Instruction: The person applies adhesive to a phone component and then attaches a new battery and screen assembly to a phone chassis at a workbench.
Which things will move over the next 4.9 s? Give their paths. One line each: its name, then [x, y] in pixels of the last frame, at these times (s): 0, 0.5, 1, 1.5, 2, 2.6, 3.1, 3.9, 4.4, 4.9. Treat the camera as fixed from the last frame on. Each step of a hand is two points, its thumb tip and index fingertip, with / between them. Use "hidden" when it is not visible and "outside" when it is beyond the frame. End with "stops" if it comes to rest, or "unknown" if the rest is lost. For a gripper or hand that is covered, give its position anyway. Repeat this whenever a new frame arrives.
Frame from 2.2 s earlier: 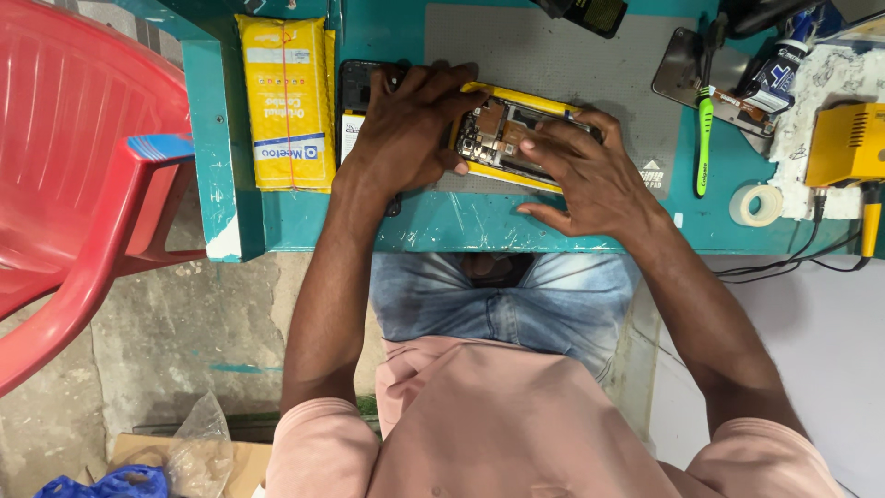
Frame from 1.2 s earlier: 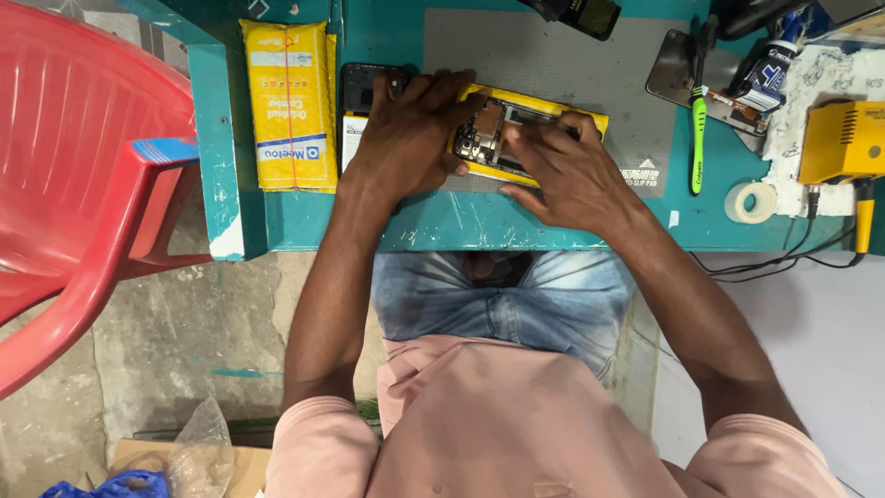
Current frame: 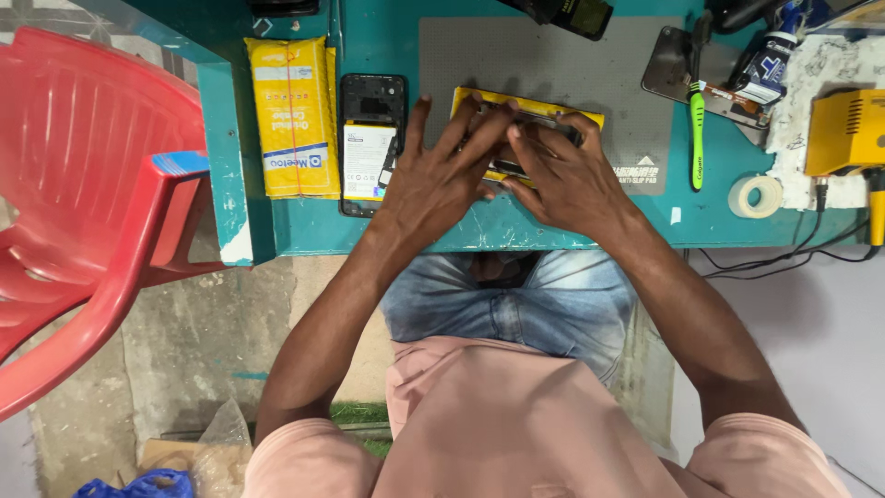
open phone chassis: [526, 140] [524, 136] [526, 138] [527, 138] [525, 137] [525, 138] [477, 113] [557, 138] [539, 148] [543, 141]
left hand: [490, 197]/[498, 135] [495, 200]/[485, 150] [493, 205]/[489, 137] [510, 181]/[494, 130] [516, 161]/[487, 145] [506, 166]/[487, 136] [507, 171]/[497, 153] [542, 193]/[527, 160] [537, 195]/[511, 169] [526, 186]/[512, 151]
right hand: [505, 185]/[512, 127] [508, 189]/[527, 126] [512, 195]/[543, 123] [524, 193]/[541, 157] [518, 207]/[522, 186] [523, 205]/[529, 166] [479, 140]/[479, 122] [391, 208]/[396, 139] [395, 196]/[405, 178] [380, 162]/[348, 142]

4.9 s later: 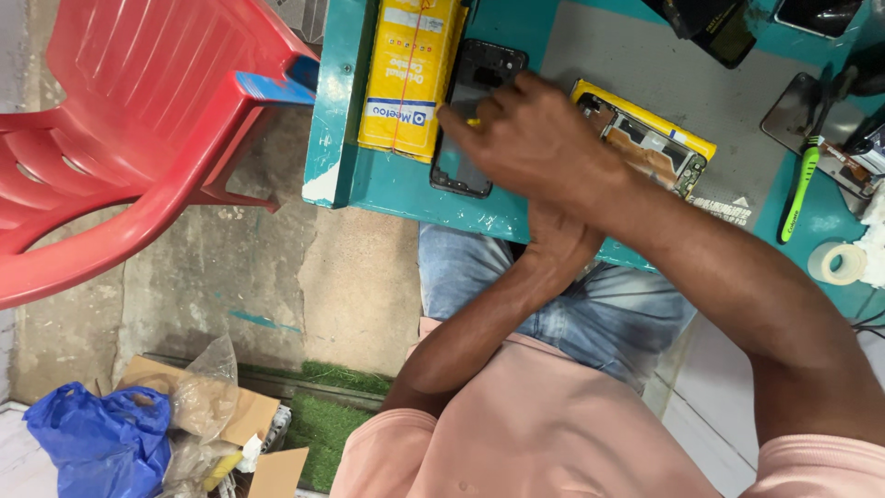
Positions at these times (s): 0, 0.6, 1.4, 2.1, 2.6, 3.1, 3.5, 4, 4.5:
white phone battery with yellow edges: [474, 123] [544, 57] [731, 171] [697, 120] [640, 156] [674, 115] [634, 146] [639, 141] [627, 150]
open phone chassis: [640, 149] [621, 150] [619, 156] [619, 159] [600, 153] [610, 160] [605, 163] [609, 166] [592, 158]
left hand: [610, 190]/[605, 153] [601, 177]/[595, 174] [599, 178]/[580, 165] [592, 187]/[581, 161] [589, 179]/[576, 164] [589, 178]/[575, 161] stops
right hand: [484, 134]/[458, 106] [576, 72]/[589, 19] [792, 167]/[720, 136] [656, 149]/[715, 81] [604, 189]/[643, 118] [629, 151]/[683, 86] [606, 180]/[643, 128] [617, 171]/[646, 131] [613, 178]/[634, 148]

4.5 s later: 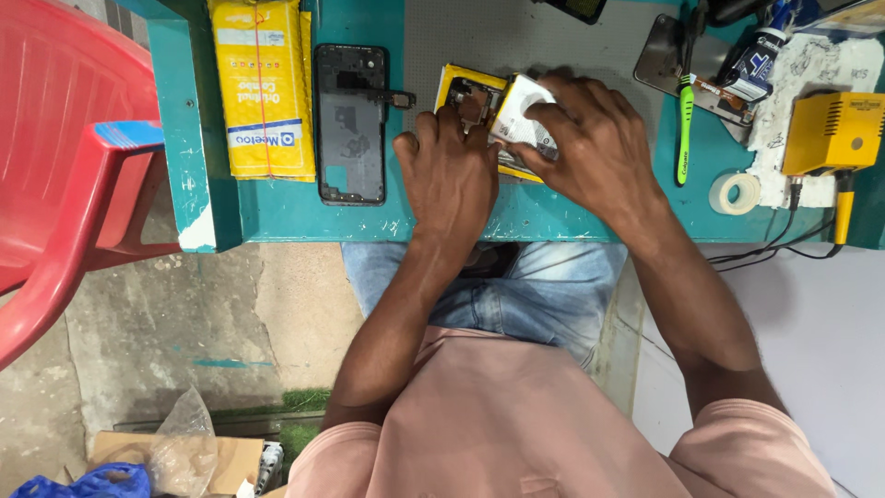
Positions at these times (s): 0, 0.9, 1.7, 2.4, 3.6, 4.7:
white phone battery with yellow edges: [526, 118] [581, 138] [551, 145] [567, 156] [563, 152] [554, 147]
open phone chassis: [495, 130] [511, 131] stops
left hand: [494, 147]/[479, 131] [481, 150]/[471, 133] [472, 154]/[472, 148] [482, 153]/[477, 137] [495, 159]/[475, 133] [475, 152]/[475, 138]
right hand: [520, 149]/[534, 114] [581, 179]/[575, 143] [553, 187]/[547, 155] [597, 205]/[566, 167] [597, 199]/[571, 163] [584, 198]/[559, 162]

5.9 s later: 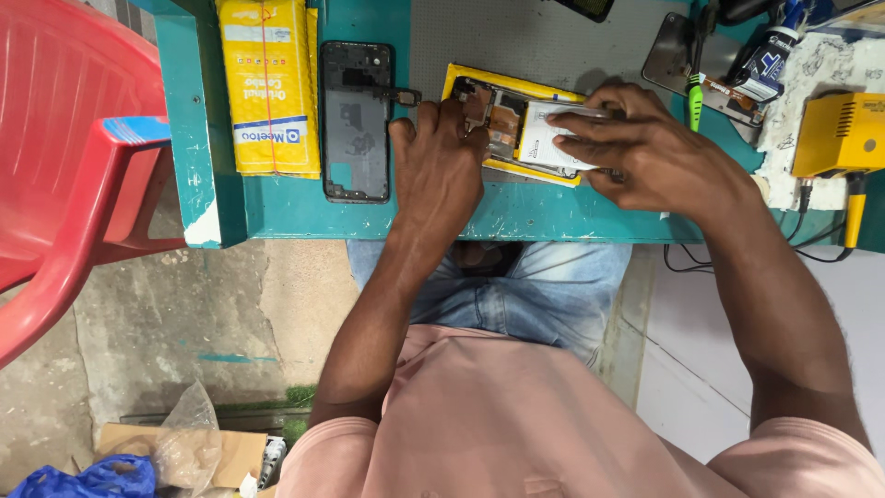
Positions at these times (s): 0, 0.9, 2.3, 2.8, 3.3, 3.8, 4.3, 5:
white phone battery with yellow edges: [557, 136] [537, 134] [538, 112] [540, 113] [556, 137] [556, 134] [541, 133] [527, 129]
left hand: [466, 149]/[476, 137] [471, 147]/[479, 130] [489, 144]/[474, 125] [503, 159]/[479, 120] stops
right hand: [594, 182]/[563, 150] [576, 176]/[544, 146] [587, 166]/[541, 161] [589, 162]/[537, 164] [597, 185]/[571, 160] [594, 176]/[576, 150] [579, 177]/[557, 151] [579, 162]/[529, 146]

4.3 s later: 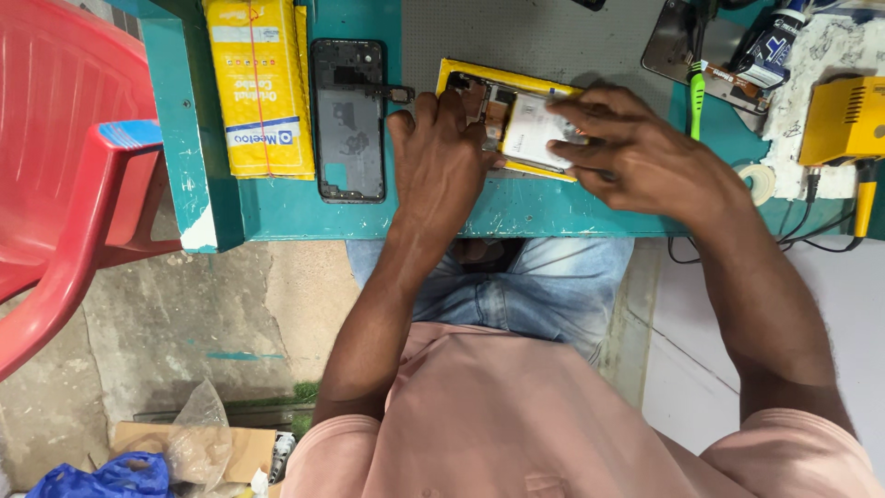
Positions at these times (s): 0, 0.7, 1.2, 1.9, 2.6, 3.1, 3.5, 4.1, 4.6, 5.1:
white phone battery with yellow edges: [541, 131] [526, 128] [527, 131] [524, 126] [523, 123] [520, 123] [524, 132] stops
left hand: [499, 166]/[480, 124] [500, 162]/[482, 125] [493, 163]/[482, 123] [489, 166]/[487, 130] [487, 178]/[482, 125] [495, 178]/[486, 131] [496, 149]/[482, 133] stops
right hand: [580, 176]/[557, 150] [580, 162]/[529, 145] [556, 140]/[521, 126] [540, 135]/[526, 125] [544, 143]/[512, 133] [532, 142]/[509, 129] [534, 144]/[504, 90] [546, 148]/[507, 105] [545, 145]/[508, 103] [540, 134]/[508, 108]

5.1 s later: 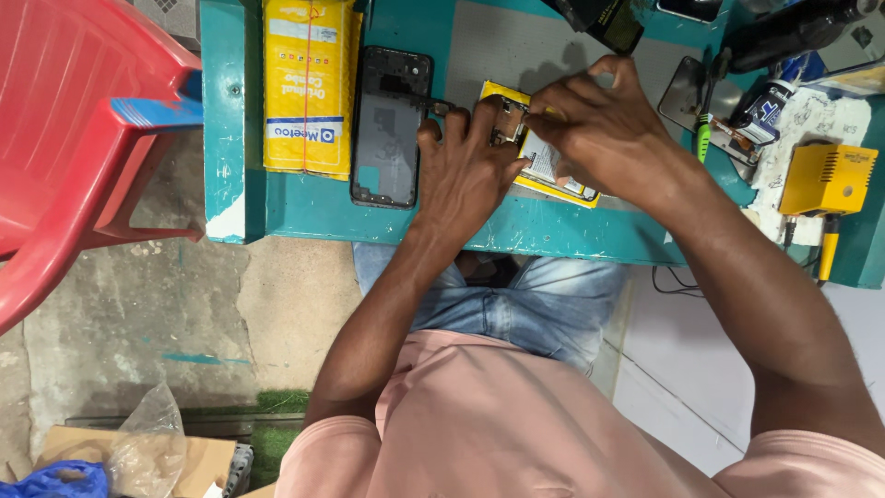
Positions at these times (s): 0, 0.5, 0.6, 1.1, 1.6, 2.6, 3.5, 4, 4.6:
white phone battery with yellow edges: [550, 159] [550, 157] [551, 156] [551, 154] [552, 159] [560, 154] [568, 163] stops
right hand: [563, 158]/[535, 132] [572, 173]/[535, 125] [572, 174]/[534, 123] [570, 176]/[531, 119] [569, 181]/[532, 130] [576, 174]/[541, 125] [558, 158]/[538, 132] [545, 153]/[521, 129] [551, 156]/[522, 126]

